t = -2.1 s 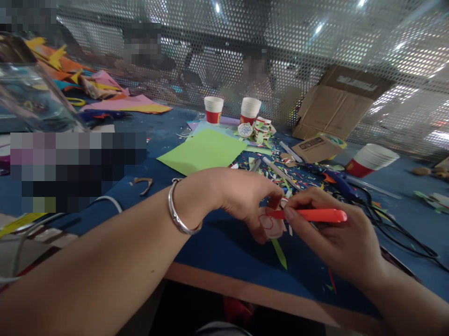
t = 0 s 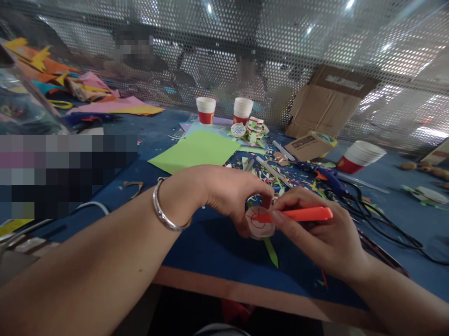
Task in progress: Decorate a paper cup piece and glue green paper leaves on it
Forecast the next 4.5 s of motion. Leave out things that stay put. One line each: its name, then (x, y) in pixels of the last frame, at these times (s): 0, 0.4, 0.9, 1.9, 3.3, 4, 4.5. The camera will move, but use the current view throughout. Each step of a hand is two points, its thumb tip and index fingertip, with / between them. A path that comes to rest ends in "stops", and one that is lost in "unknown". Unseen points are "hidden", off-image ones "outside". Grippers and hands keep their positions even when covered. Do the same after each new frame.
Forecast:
red marker pen: (295, 216) (294, 219) (297, 215) (306, 213) (306, 209) (310, 209) (294, 213)
right hand: (275, 214)/(275, 217) (272, 219)/(273, 223) (278, 211)/(281, 221) (286, 208)/(289, 221) (286, 203)/(288, 215) (285, 202)/(287, 214) (273, 210)/(274, 215)

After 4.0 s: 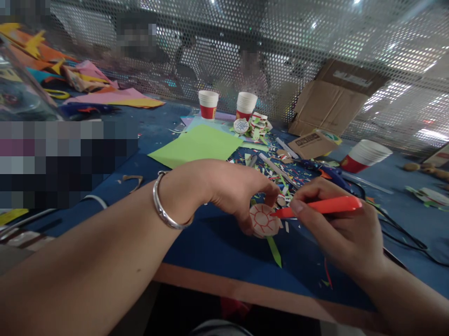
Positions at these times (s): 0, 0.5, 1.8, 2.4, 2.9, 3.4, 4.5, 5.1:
red marker pen: (317, 208) (300, 212) (312, 214) (302, 207) (309, 214) (304, 206) (300, 213) (306, 207)
left hand: (248, 235)/(269, 209) (251, 233)/(273, 210) (250, 234)/(270, 210) (249, 234)/(274, 209) (249, 235)/(271, 209) (248, 235)/(275, 208) (254, 233)/(277, 213) (249, 236)/(276, 208)
right hand: (291, 200)/(293, 213) (278, 209)/(279, 214) (287, 207)/(289, 219) (281, 202)/(283, 212) (288, 206)/(290, 220) (284, 200)/(286, 212) (280, 209)/(279, 216) (284, 200)/(286, 212)

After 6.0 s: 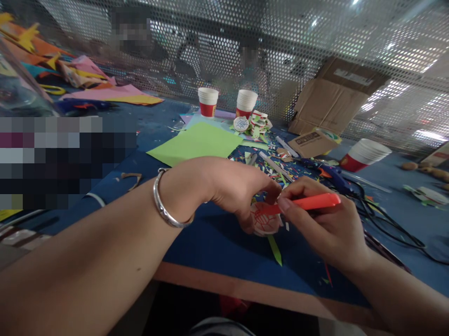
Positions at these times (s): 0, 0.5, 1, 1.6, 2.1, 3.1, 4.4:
red marker pen: (300, 204) (305, 210) (304, 209) (311, 210) (309, 209) (317, 210) (314, 210)
right hand: (282, 199)/(283, 210) (284, 204)/(285, 214) (283, 204)/(283, 213) (288, 204)/(289, 216) (287, 203)/(289, 215) (292, 204)/(295, 218) (293, 203)/(295, 219)

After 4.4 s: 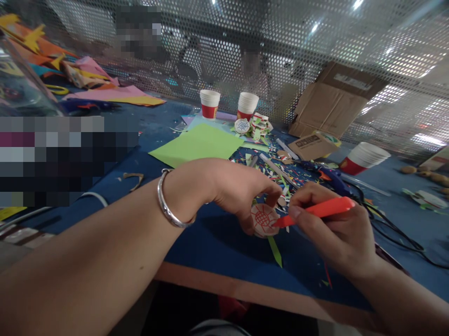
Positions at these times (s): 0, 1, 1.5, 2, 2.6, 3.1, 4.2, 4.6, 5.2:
red marker pen: (314, 212) (315, 210) (315, 218) (313, 220) (316, 217) (313, 213) (308, 219) stops
right hand: (293, 205)/(295, 221) (294, 203)/(294, 217) (289, 211)/(289, 222) (290, 212)/(291, 225) (291, 209)/(293, 223) (290, 206)/(291, 220) (285, 213)/(285, 223) stops

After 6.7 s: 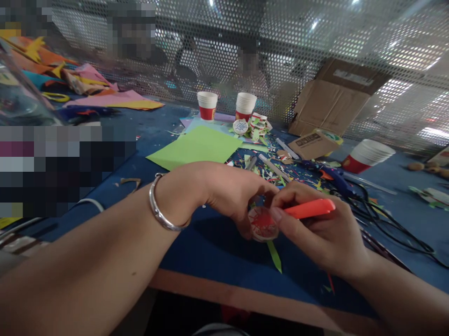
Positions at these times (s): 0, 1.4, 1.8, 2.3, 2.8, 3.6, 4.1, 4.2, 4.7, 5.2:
right hand: (273, 211)/(277, 220) (276, 209)/(281, 221) (273, 207)/(276, 216) (270, 212)/(272, 219) (272, 206)/(275, 214) (276, 200)/(279, 212) (274, 203)/(279, 215) (273, 203)/(278, 214) (275, 200)/(280, 211) (278, 200)/(282, 212)

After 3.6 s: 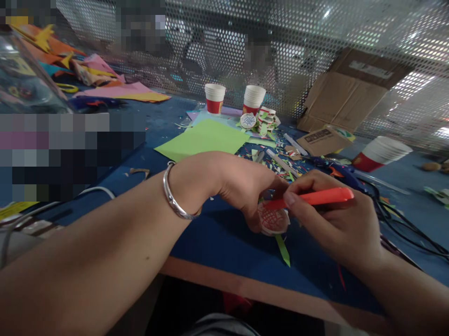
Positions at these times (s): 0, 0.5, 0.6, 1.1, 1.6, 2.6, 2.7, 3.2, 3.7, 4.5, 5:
red marker pen: (309, 199) (308, 201) (308, 202) (308, 198) (310, 198) (314, 195) (314, 195) (315, 198) (316, 196) (323, 197) (322, 198)
right hand: (286, 194)/(290, 205) (285, 196)/(289, 208) (284, 196)/(288, 208) (285, 193)/(290, 205) (288, 193)/(292, 205) (291, 190)/(296, 203) (292, 190)/(297, 204) (291, 192)/(297, 205) (293, 192)/(300, 205) (298, 191)/(305, 204) (296, 192)/(304, 207)

